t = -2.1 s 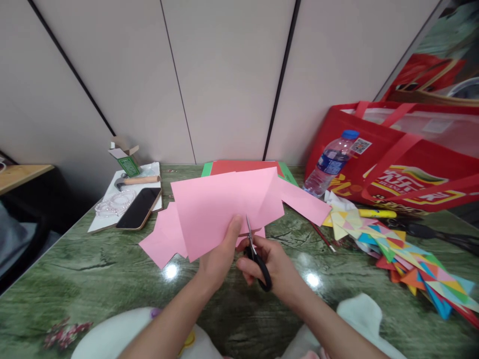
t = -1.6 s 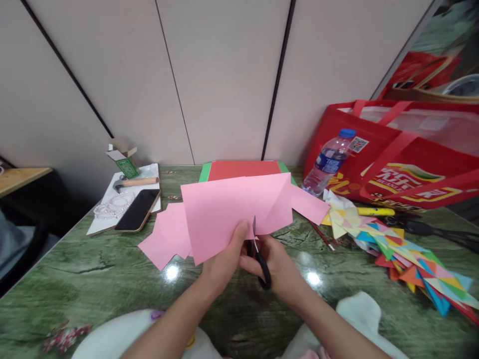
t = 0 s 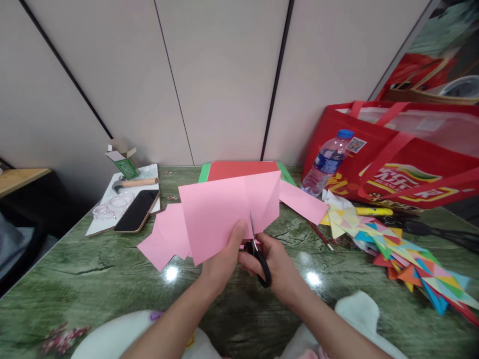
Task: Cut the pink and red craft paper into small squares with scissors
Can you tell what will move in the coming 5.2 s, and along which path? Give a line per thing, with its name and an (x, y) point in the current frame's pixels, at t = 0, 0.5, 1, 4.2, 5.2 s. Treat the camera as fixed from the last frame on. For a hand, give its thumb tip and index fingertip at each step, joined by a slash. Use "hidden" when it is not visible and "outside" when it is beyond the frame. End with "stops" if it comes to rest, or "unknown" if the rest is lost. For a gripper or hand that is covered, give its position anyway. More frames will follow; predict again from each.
black-handled scissors: (257, 253) (257, 253) (256, 250) (263, 235) (269, 233)
pink paper strip: (228, 212) (229, 212) hidden (169, 211) (182, 212)
right hand: (233, 257)/(242, 249) (233, 255)/(242, 249) (233, 253)/(242, 245) (251, 238)/(256, 227) (261, 236)/(260, 222)

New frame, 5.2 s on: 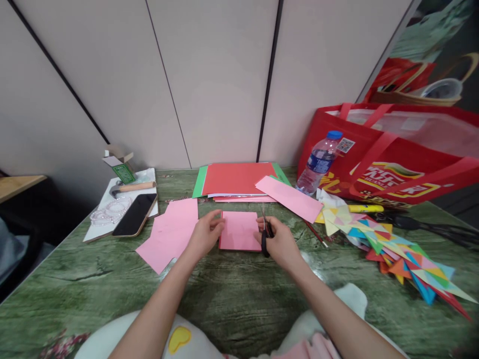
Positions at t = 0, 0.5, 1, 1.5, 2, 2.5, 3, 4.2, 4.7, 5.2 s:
black-handled scissors: (266, 232) (265, 232) (265, 233) (272, 227) (293, 220) (288, 228) (289, 229) (300, 212) (290, 217) (250, 253)
folded pink paper sheet: (240, 230) (240, 230) (241, 231) (239, 229) (261, 210) (249, 213) (244, 204) (253, 189) (222, 188) (217, 192)
left hand: (224, 225)/(223, 212) (224, 225)/(223, 211) (225, 222)/(224, 212) (225, 223)/(220, 208) (227, 217)/(224, 206) (261, 257)/(256, 233) (242, 229)/(251, 227) (245, 194)/(240, 187) (225, 197)/(219, 192) (223, 204)/(220, 200)
right hand: (258, 236)/(257, 222) (258, 236)/(256, 222) (258, 237)/(256, 222) (258, 228)/(261, 219) (279, 211)/(286, 207) (272, 219)/(276, 216) (274, 219)/(278, 217) (285, 203)/(296, 202) (272, 210)/(279, 206) (232, 280)/(236, 252)

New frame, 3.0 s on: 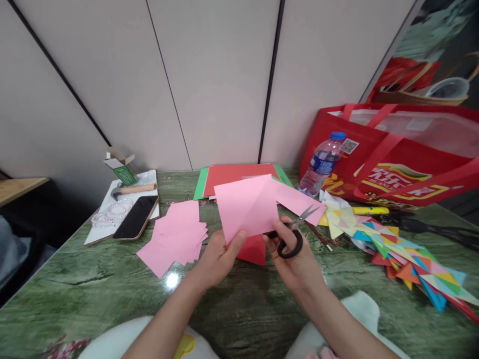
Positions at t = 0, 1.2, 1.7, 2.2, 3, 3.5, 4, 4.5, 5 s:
black-handled scissors: (293, 232) (305, 215) (293, 221) (254, 257) stops
folded pink paper sheet: (247, 207) (255, 192) (224, 191) (219, 195) (227, 202) stops
left hand: (245, 232)/(253, 230) (248, 197)/(242, 189) (227, 200)/(221, 194) (225, 207)/(222, 203) (237, 213)/(238, 226) (239, 218)/(235, 221) (238, 221)/(234, 222) (239, 220)/(234, 220) (236, 218)/(234, 222)
right hand: (277, 222)/(281, 220) (288, 205)/(300, 204) (276, 213)/(282, 208) (235, 287)/(239, 256) (238, 272)/(237, 246) (239, 273)/(238, 251) (238, 273)/(241, 255) stops

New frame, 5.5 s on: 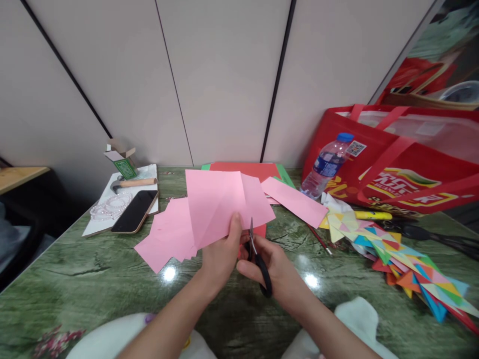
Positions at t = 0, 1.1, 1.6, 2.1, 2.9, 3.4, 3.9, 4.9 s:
left hand: (236, 215)/(232, 219) (235, 214)/(233, 217) (234, 215)/(228, 217) (236, 214)/(235, 216) (238, 216)/(234, 214) (236, 216)/(237, 218) (236, 217)/(241, 222) (236, 216)/(240, 226)
right hand: (233, 270)/(240, 253) (234, 265)/(237, 253) (233, 267)/(240, 256) (234, 264)/(243, 259) (234, 265)/(239, 248) (234, 265)/(241, 246) (233, 267)/(242, 250) (233, 259)/(241, 251)

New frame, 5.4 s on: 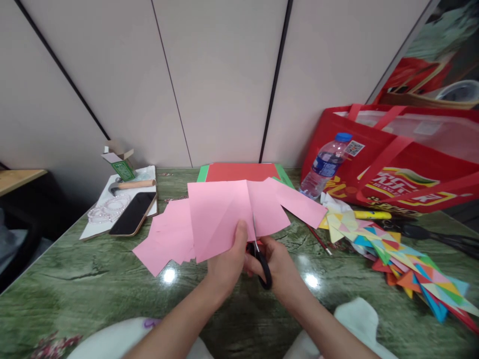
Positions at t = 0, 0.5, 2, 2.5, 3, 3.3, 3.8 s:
black-handled scissors: (259, 256) (259, 256) (262, 253) (250, 259) (287, 228) (283, 230) (285, 234)
folded pink paper sheet: (236, 214) (236, 214) (236, 214) (205, 195) (227, 208) (239, 243) (242, 217)
left hand: (241, 221)/(243, 229) (242, 222)/(244, 229) (244, 222)/(249, 239) (223, 204)/(221, 214) (223, 207)/(224, 204) (232, 228)/(231, 230) (250, 239)/(247, 221)
right hand: (235, 260)/(244, 247) (235, 258)/(242, 248) (237, 253)/(245, 247) (230, 268)/(236, 259) (271, 221)/(274, 216) (268, 222)/(264, 216) (269, 223)/(271, 215)

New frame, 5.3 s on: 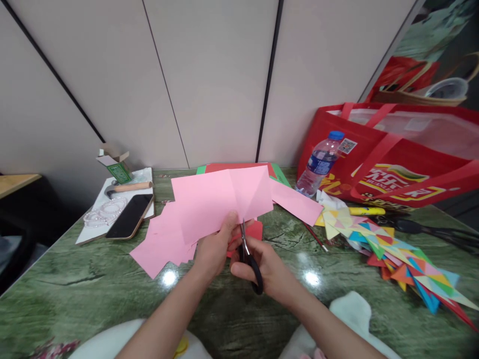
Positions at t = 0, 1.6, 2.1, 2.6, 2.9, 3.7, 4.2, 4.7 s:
folded pink paper sheet: (222, 199) (225, 203) (226, 204) (227, 203) (227, 202) (236, 209) stops
right hand: (230, 275)/(229, 256) (231, 264)/(235, 255) (230, 261)/(236, 256) (231, 262)/(238, 260) (231, 261)/(236, 254) (233, 259)/(241, 241) (231, 260)/(242, 244) (232, 257)/(246, 245)

